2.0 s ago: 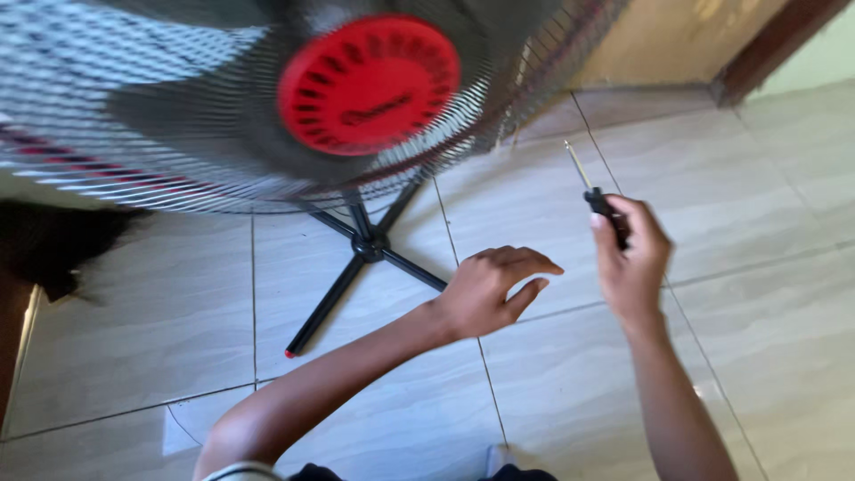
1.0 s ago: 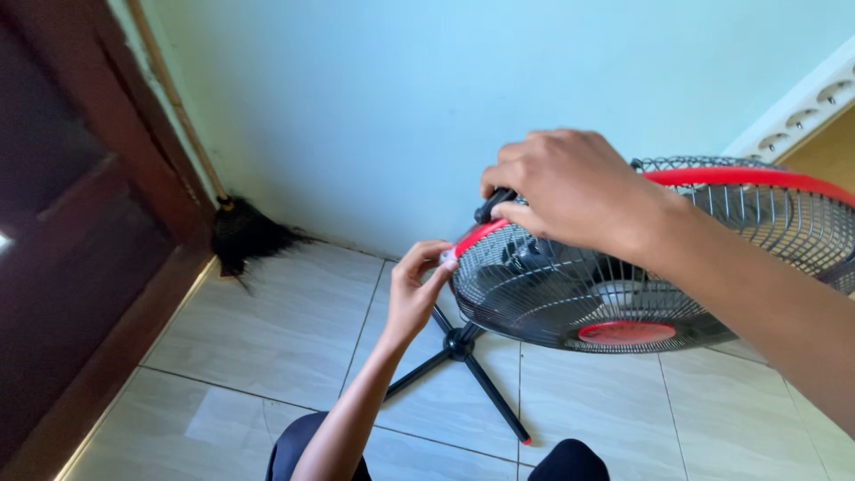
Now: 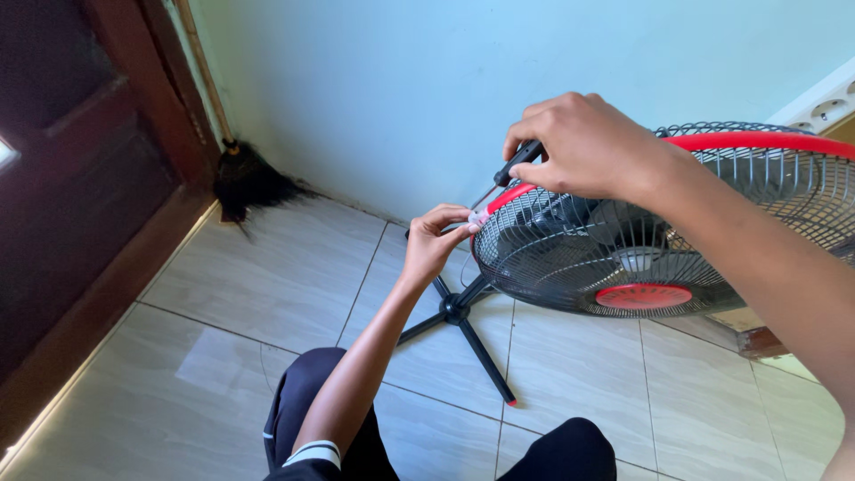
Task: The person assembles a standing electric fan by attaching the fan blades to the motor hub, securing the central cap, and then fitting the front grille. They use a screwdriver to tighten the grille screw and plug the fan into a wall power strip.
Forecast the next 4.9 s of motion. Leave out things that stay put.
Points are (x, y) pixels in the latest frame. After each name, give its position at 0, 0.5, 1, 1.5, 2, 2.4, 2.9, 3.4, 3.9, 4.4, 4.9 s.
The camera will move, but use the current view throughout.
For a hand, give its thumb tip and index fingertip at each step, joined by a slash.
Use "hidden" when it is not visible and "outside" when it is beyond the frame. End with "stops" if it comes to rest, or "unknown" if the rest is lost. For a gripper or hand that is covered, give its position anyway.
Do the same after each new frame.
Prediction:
black-handled screwdriver: (509, 172) (507, 169) (488, 178) (496, 165) (498, 156) (504, 163) (502, 155) (495, 155) stops
right hand: (517, 172)/(514, 158) (524, 162)/(506, 160) (492, 169)/(503, 157) (497, 140)/(524, 135) (485, 135)/(507, 105) (496, 137)/(534, 128) (496, 151)/(502, 116) (488, 146)/(496, 113) (492, 148)/(490, 129) (507, 150)/(512, 132) (506, 160)/(493, 142)

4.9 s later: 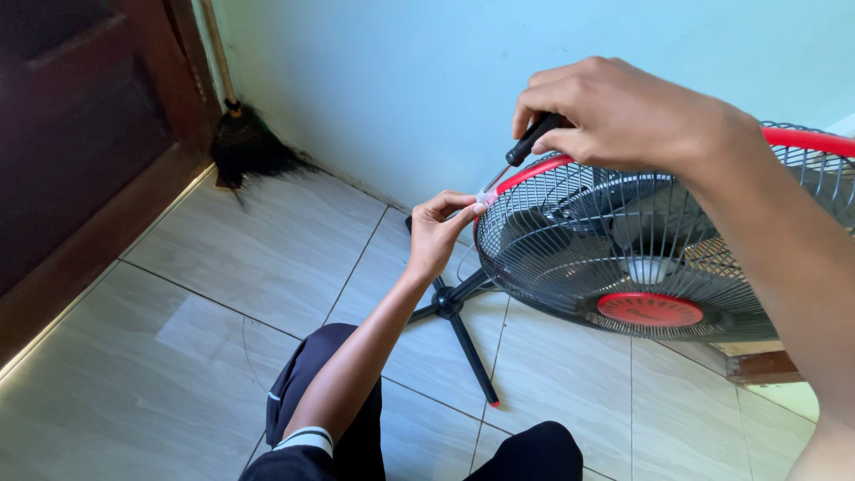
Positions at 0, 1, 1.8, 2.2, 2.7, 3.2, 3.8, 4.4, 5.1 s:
black-handled screwdriver: (520, 151) (515, 147) (508, 132) (517, 132) (522, 133) (518, 139) (530, 145) (526, 146) (521, 145)
right hand: (532, 150)/(520, 129) (531, 137)/(549, 124) (519, 132)/(516, 106) (513, 138)/(516, 99) (518, 139)/(526, 95) (515, 135)/(536, 97) (536, 142)/(544, 113) (544, 143)/(540, 125) (527, 148)/(541, 122)

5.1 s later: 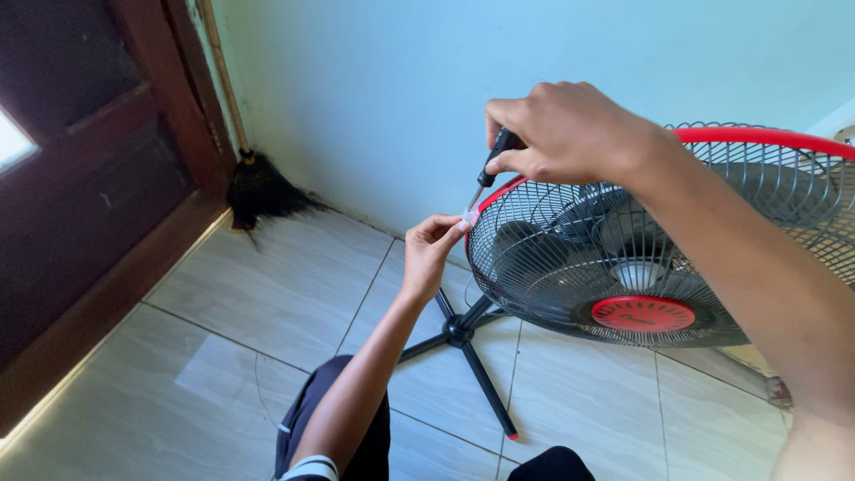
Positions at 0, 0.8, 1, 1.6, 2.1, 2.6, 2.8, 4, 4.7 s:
black-handled screwdriver: (490, 171) (439, 269) (479, 266) hidden outside outside outside outside outside
white power strip: (842, 128) (842, 128) (842, 128) (842, 128) (842, 128) (842, 128) (842, 128) (842, 128) (826, 108)
grey fan plug with cord: hidden hidden hidden hidden hidden hidden hidden (844, 15) outside
left hand: (464, 226)/(466, 222) (428, 272)/(457, 242) (476, 263)/(500, 254) unknown
right hand: (495, 173)/(506, 149) (442, 299)/(464, 284) (474, 308)/(484, 286) unknown

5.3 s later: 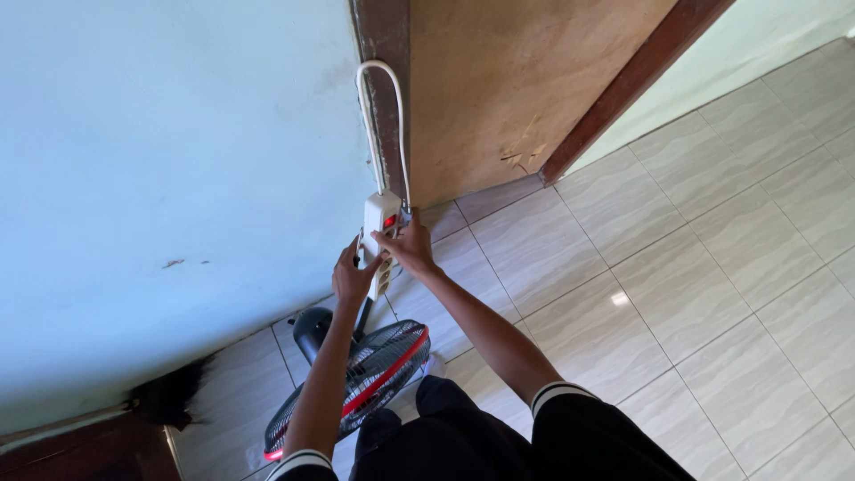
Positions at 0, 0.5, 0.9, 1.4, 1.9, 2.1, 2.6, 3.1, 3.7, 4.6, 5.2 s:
black-handled screwdriver: (359, 257) (370, 260) (375, 259) (371, 269) (364, 278) (362, 282) (309, 344) (255, 409) (253, 441) outside outside
black and red standing fan: (351, 381) (351, 381) (351, 381) (351, 381) (351, 381) (351, 381) (351, 381) (351, 381) (336, 392) (344, 429) (379, 433)
white power strip: (381, 240) (387, 243) (392, 243) (387, 247) (381, 252) (379, 255) (380, 249) (381, 189) stops
grey fan plug with cord: (405, 216) (404, 239) (408, 234) (395, 247) (389, 249) (388, 250) (388, 249) (385, 196) stops
left hand: (385, 258)/(358, 240) (386, 255)/(384, 254) (390, 254)/(388, 251) (387, 264)/(380, 258) (383, 272)/(372, 268) (384, 277)/(369, 274) (377, 283)/(363, 269) (273, 394)/(254, 391) (270, 432)/(257, 435) outside outside
right hand: (373, 233)/(396, 208) (408, 245)/(401, 253) (412, 240)/(416, 236) (401, 257)/(402, 264) (392, 258)/(403, 255) (384, 260)/(395, 251) (378, 266)/(389, 230) (380, 325)/(391, 300) (391, 323)/(391, 319) (405, 434)/(402, 405) outside

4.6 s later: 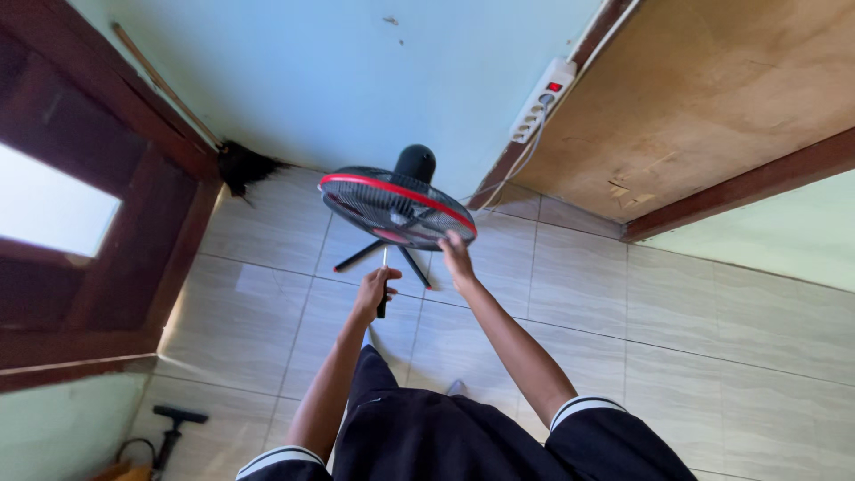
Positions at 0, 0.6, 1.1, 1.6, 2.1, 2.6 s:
black-handled screwdriver: (383, 286) (448, 368) (405, 392) (407, 426) (452, 432) (466, 427)
black and red standing fan: (398, 208) (417, 231) stops
left hand: (385, 264)/(398, 271) (445, 343)/(454, 344) (400, 373)/(409, 358) (401, 417)/(412, 391) (451, 425)/(451, 393) (465, 420)/(470, 388)
right hand: (440, 238)/(446, 228) (473, 351)/(458, 345) (538, 361)/(516, 344) (572, 391)/(549, 372) (598, 402)/(574, 381) (622, 409)/(588, 391)

